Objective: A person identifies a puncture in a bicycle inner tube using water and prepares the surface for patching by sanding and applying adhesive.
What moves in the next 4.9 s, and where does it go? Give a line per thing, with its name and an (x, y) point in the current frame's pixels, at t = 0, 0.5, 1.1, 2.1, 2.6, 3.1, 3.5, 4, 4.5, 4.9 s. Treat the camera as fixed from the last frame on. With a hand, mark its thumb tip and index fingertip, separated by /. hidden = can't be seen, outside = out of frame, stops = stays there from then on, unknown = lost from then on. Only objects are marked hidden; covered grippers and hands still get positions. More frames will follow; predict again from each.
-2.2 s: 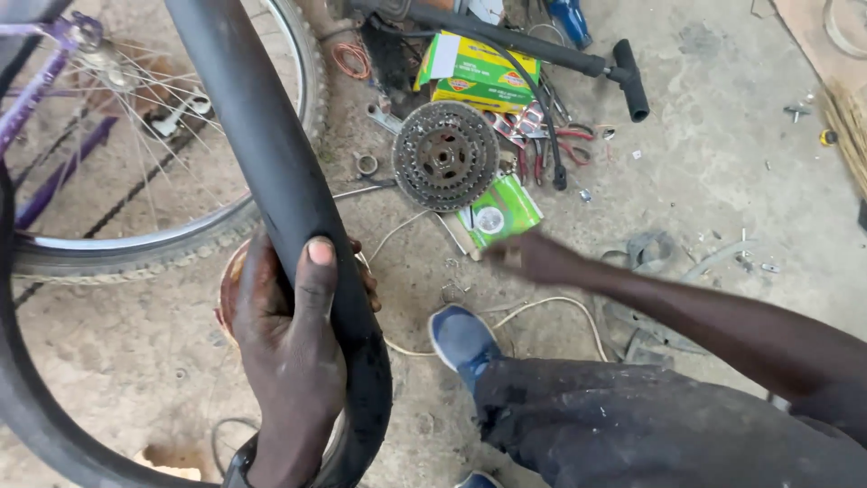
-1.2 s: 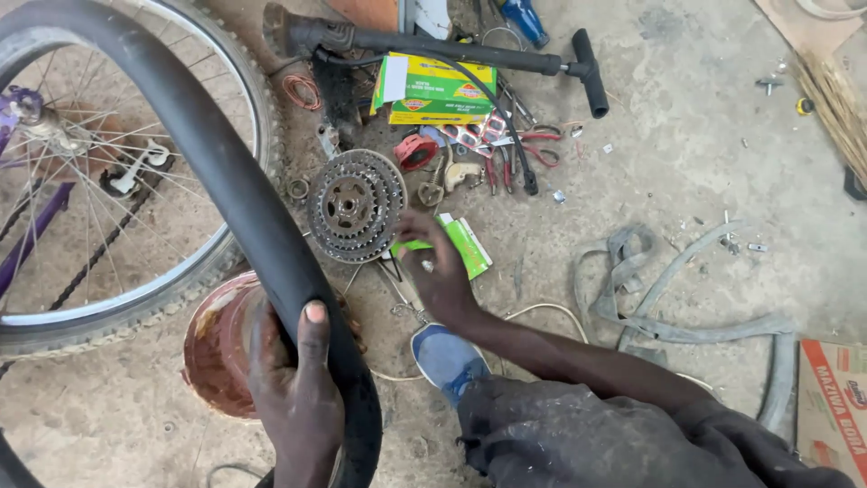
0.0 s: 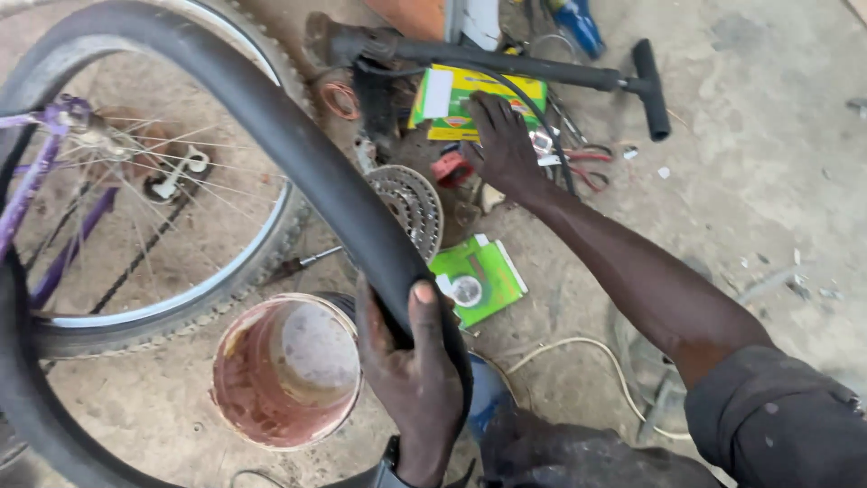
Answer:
black bicycle inner tube: (345, 203) (324, 191) (328, 186) (336, 237) (325, 259) (278, 294) (174, 388) (164, 457) (230, 376) (234, 381)
rolled grey sandpaper: hidden hidden hidden hidden (554, 102) (568, 140) (566, 316) outside (228, 219) (359, 247)
yellow and green cardboard box: (474, 104) (475, 102) (453, 162) (376, 157) stops
foil sheet of tire patches: (545, 144) (545, 144) (545, 144) (505, 140) (503, 163) stops
left hand: (419, 293)/(374, 263) (403, 290)/(388, 274) (402, 279)/(384, 263) (380, 309)/(365, 288) (365, 333)/(353, 297) (320, 369)/(318, 319) outside/(229, 391) outside/(210, 417) (266, 483)/(259, 369) (247, 459)/(230, 374)
right hand: (463, 144)/(466, 103) (463, 138)/(463, 80) (478, 195)/(489, 139) (536, 108)/(542, 119) (574, 118)/(585, 106) (582, 118)/(572, 157) (536, 340)/(535, 332) unknown

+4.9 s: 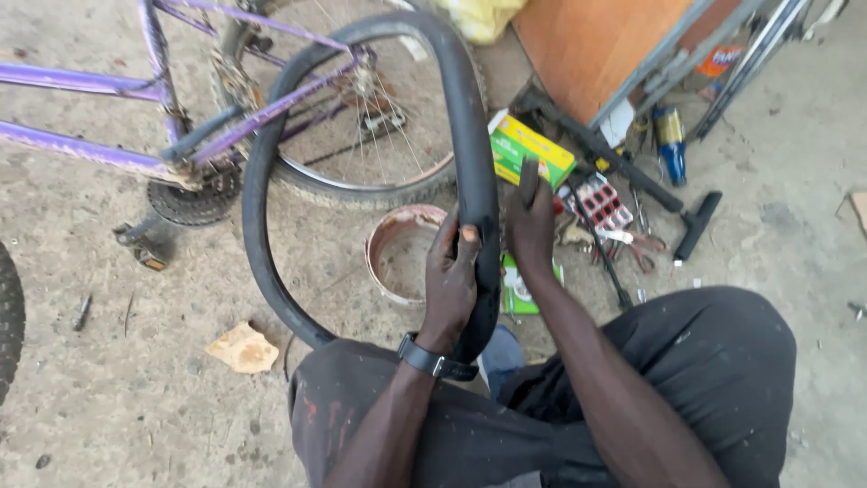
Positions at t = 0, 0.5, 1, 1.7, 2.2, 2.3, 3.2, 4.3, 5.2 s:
black bicycle inner tube: (475, 190) (400, 152) (409, 162) (473, 195) (480, 244) (480, 249) (468, 200) (441, 215) (418, 197)
rolled grey sandpaper: (528, 182) hidden hidden (573, 115) (478, 141) (479, 146) (618, 174) (485, 253) (458, 269)
left hand: (465, 227)/(461, 193) (389, 187)/(402, 179) (403, 195)/(415, 183) (494, 266)/(463, 201) (517, 262)/(484, 209) (517, 262)/(486, 212) (495, 267)/(450, 201) (344, 270)/(341, 256) (358, 144)/(333, 129)

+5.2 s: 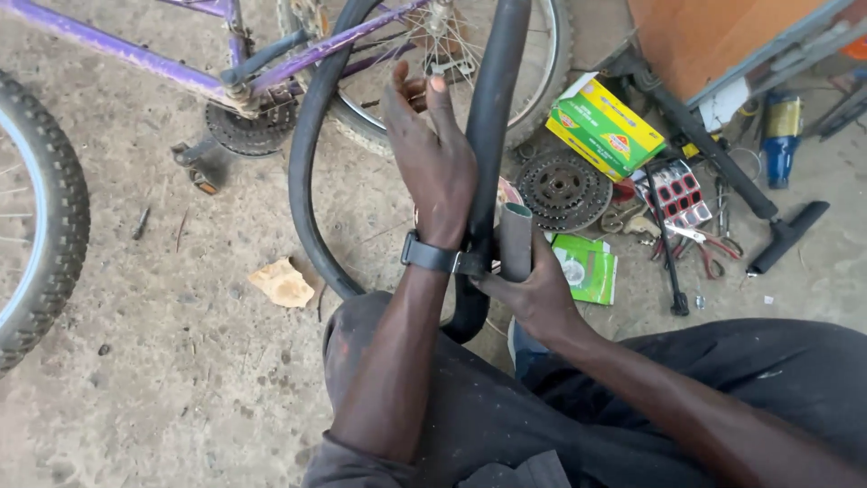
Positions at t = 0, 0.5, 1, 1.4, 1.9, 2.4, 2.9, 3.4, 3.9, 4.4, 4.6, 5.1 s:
black bicycle inner tube: (485, 156) (493, 169) (483, 174) (476, 175) (487, 185) (510, 148) (505, 151) (495, 180) (499, 181) (510, 220) (514, 230) (512, 238)
rolled grey sandpaper: (515, 243) (525, 237) (522, 241) (519, 237) (611, 188) (430, 167) (532, 205) (645, 173) (604, 180) (551, 187) (533, 194) (511, 193)
left hand: (434, 84)/(406, 64) (448, 130)/(425, 105) (380, 190)/(372, 174) (385, 263)/(370, 233) (501, 294)/(495, 231) (509, 285)/(496, 293) (500, 298)/(483, 234) (502, 300)/(503, 240) (519, 256)/(501, 223) (541, 246)/(511, 214) (539, 252)/(508, 226) (535, 253)/(507, 225)
right hand: (473, 272)/(494, 236) (485, 274)/(505, 219) (479, 278)/(503, 222) (480, 282)/(500, 236) (565, 233)/(532, 186) (432, 169)/(371, 146) (550, 214)/(492, 180) (659, 205)/(622, 171) (590, 215)/(594, 175) (543, 214)/(556, 162) (529, 216)/(534, 166) (518, 209)/(523, 174)

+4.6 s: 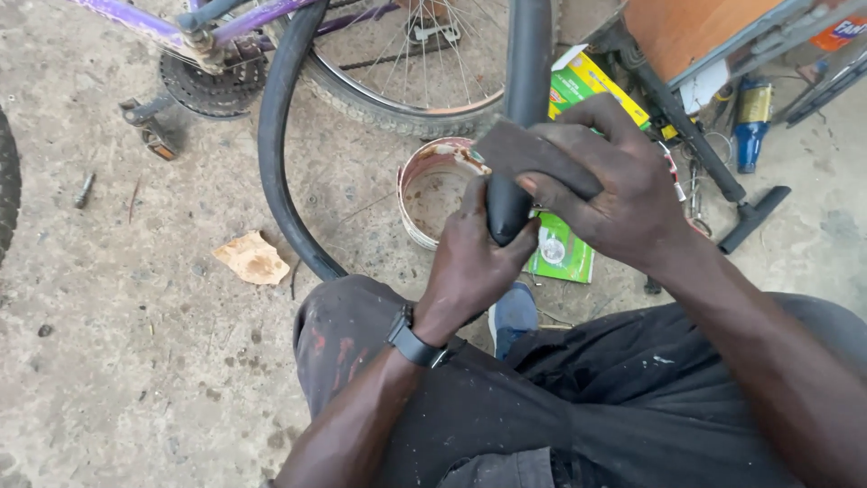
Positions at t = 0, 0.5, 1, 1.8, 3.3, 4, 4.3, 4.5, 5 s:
black bicycle inner tube: (509, 201) (506, 209) (505, 133) (500, 160) (502, 139) (517, 178) (510, 195) (521, 152) (528, 153)
rolled grey sandpaper: (535, 159) (512, 158) (530, 180) (590, 157) (516, 190) (607, 132) (580, 165) (532, 194) (556, 200)
left hand: (535, 224)/(503, 197) (531, 225)/(501, 197) (514, 228)/(490, 192) (510, 239)/(482, 208) (504, 253)/(488, 210) (522, 262)/(498, 217) (522, 260)/(503, 210) (527, 260)/(506, 203) (527, 269)/(505, 207)
right hand: (530, 182)/(536, 129) (519, 175)/(525, 137) (521, 187)/(519, 154) (588, 183)/(597, 136) (521, 203)/(504, 166) (602, 160)/(614, 110) (576, 188)/(578, 145) (533, 210)/(523, 162) (548, 212)/(536, 174)

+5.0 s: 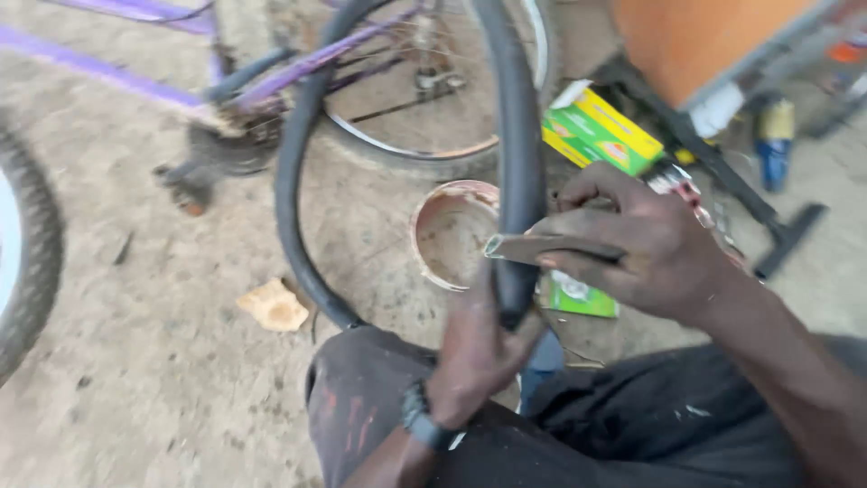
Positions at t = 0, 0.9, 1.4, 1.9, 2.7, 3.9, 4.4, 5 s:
black bicycle inner tube: (522, 197) (536, 176) (518, 171) (510, 192) (522, 166) (508, 194) (531, 184) (527, 198)
rolled grey sandpaper: (549, 249) (496, 274) (526, 250) (540, 245) (502, 256) (546, 244) (553, 240) (549, 264)
left hand: (532, 311)/(504, 250) (537, 316)/(509, 280) (527, 311)/(494, 259) (513, 313)/(500, 265) (527, 315)/(512, 265) (515, 320)/(498, 255) (528, 316)/(521, 269) (529, 316)/(518, 266)
right hand: (541, 261)/(527, 225) (515, 266)/(501, 243) (524, 257)/(510, 224) (538, 261)/(519, 229) (514, 260)/(501, 216) (527, 254)/(514, 219) (537, 258)/(521, 224) (546, 279)/(534, 238)

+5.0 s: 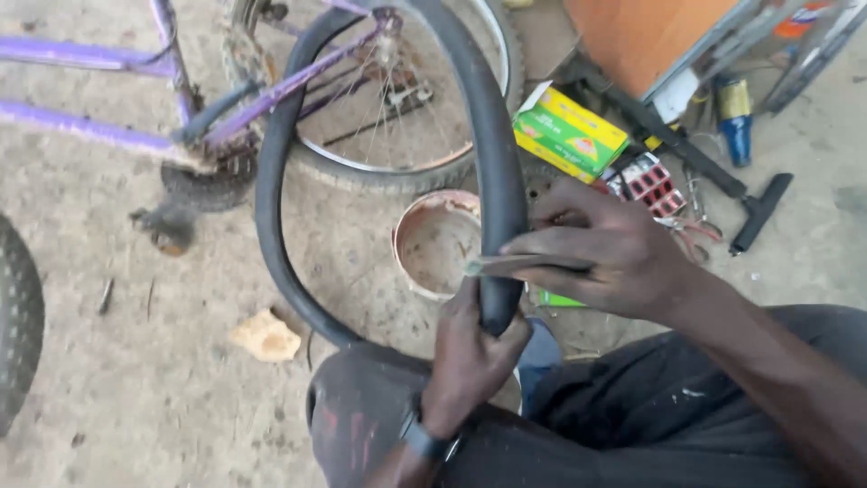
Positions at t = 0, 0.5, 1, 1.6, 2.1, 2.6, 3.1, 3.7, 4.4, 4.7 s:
black bicycle inner tube: (503, 203) (502, 200) (491, 201) (467, 204) (498, 260) (509, 265) (513, 245) (501, 197) (507, 185) (501, 175)
rolled grey sandpaper: (526, 266) (553, 241) (534, 248) (544, 225) (516, 215) (530, 210) (540, 193) (540, 241) (545, 238) (525, 231)
left hand: (515, 317)/(501, 270) (514, 320)/(504, 273) (517, 318)/(498, 269) (514, 319)/(502, 287) (527, 335)/(521, 308) (530, 334)/(524, 294) (525, 318)/(523, 279) (522, 332)/(525, 291) (534, 323)/(495, 258) (533, 326)/(495, 268)
right hand: (524, 280)/(509, 242) (556, 258)/(544, 214) (530, 274)/(519, 222) (546, 249)/(552, 203) (516, 238)/(521, 217) (528, 231)/(543, 218) (537, 217)/(563, 216) (528, 237)/(547, 229) (533, 254)/(547, 243) (516, 252)/(536, 251)

